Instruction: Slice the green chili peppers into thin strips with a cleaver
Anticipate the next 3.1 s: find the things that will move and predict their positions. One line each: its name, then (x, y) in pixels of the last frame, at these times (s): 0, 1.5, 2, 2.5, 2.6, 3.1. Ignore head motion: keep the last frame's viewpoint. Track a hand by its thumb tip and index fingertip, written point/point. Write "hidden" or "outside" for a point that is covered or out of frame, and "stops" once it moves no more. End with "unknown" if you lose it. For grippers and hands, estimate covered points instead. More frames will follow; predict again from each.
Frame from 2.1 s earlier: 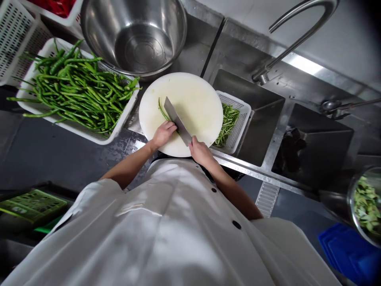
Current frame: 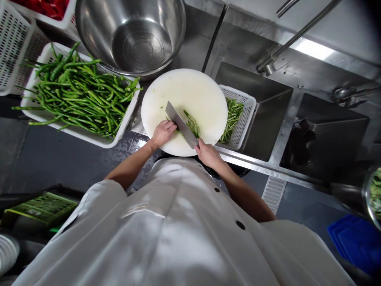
steel cleaver: (182, 125) (227, 116) (232, 111) (205, 118) stops
left hand: (174, 128)/(177, 129) (81, 114)/(82, 110) (72, 125)/(76, 115) (89, 121)/(95, 107) (91, 121)/(98, 109) (85, 113)/(91, 112)
right hand: (198, 149)/(199, 145) (231, 135)/(235, 137) (228, 139)/(228, 140) (209, 141)/(211, 141) stops

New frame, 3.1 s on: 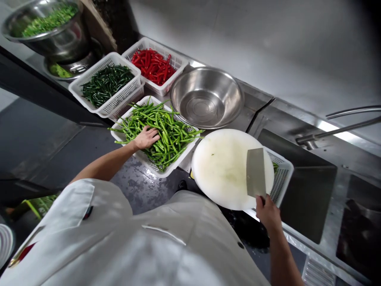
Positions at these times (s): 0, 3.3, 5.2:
steel cleaver: (256, 173) (276, 191) (278, 190)
bunch of green chili peppers: (151, 135) (240, 145) (236, 146)
left hand: (154, 140)/(158, 141) (226, 148)/(224, 146) (178, 138)/(179, 134)
right hand: (257, 197)/(257, 197) (266, 209)/(267, 214) (266, 208)/(269, 214)

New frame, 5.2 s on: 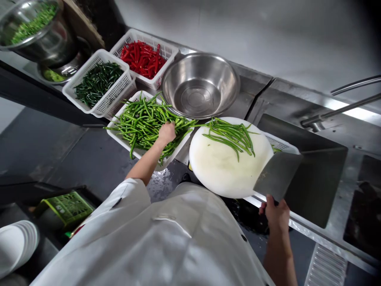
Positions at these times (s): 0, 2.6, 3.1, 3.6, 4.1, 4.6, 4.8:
steel cleaver: (277, 176) hidden hidden (273, 173) (230, 169) (258, 184) (255, 194)
bunch of green chili peppers: (168, 137) (127, 79) (99, 165) (201, 157) (201, 156) (215, 131) (221, 121)
left hand: (172, 132)/(173, 128) (135, 92)/(132, 84) (132, 146)/(126, 146) (215, 149)/(212, 150) (216, 153)/(212, 154) unknown

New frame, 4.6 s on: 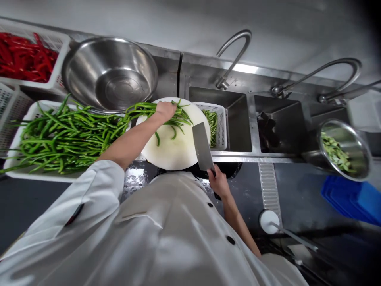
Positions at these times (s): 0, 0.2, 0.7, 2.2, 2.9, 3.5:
steel cleaver: (202, 147) (204, 156) (202, 134) (209, 145) stops
bunch of green chili peppers: (155, 120) (155, 108) stops
green chili pepper: (174, 131) (174, 131) (173, 135) (188, 143) stops
right hand: (208, 170)/(207, 171) (215, 178)/(215, 180) (216, 151)/(215, 152) (223, 160)/(223, 162) stops

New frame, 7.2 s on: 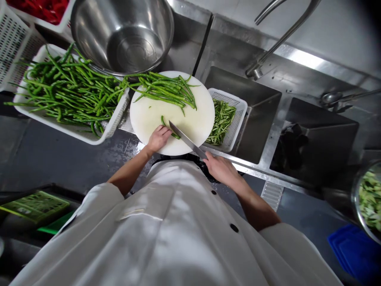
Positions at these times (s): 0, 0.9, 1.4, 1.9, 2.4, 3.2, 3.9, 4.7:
steel cleaver: (187, 140) (184, 134) (179, 131) (178, 130) (177, 128) (184, 129) (180, 127) (223, 124)
left hand: (168, 133)/(173, 133) (165, 129)/(169, 130) (167, 131)/(173, 132) (168, 131)/(172, 133) (168, 131)/(172, 133) (166, 127)/(170, 128) (163, 118)/(167, 120) (163, 133)/(169, 133)
right hand: (206, 161)/(207, 159) (196, 155)/(198, 151) (194, 153)/(197, 151) (191, 151)/(194, 149) (191, 149)/(193, 147) (197, 153)/(200, 149) (191, 152)/(192, 149) (226, 146)/(226, 149)

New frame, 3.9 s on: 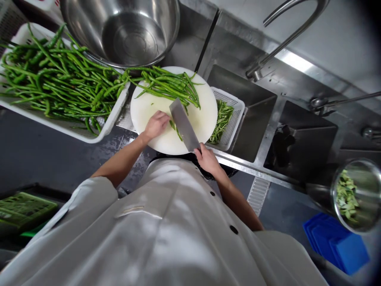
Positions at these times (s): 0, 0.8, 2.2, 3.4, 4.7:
steel cleaver: (184, 126) (227, 124) (183, 133) (175, 130) (186, 132)
long green chili pepper: hidden (165, 130) (162, 127) (157, 124) (166, 132)
left hand: (167, 116)/(170, 118) (166, 131)/(172, 131) (173, 133)/(176, 132) (158, 126)/(161, 128) (162, 129)/(165, 129)
right hand: (195, 151)/(196, 148) (229, 146)/(228, 148) (205, 154)/(206, 150) (195, 148)/(196, 145) (203, 152)/(203, 150)

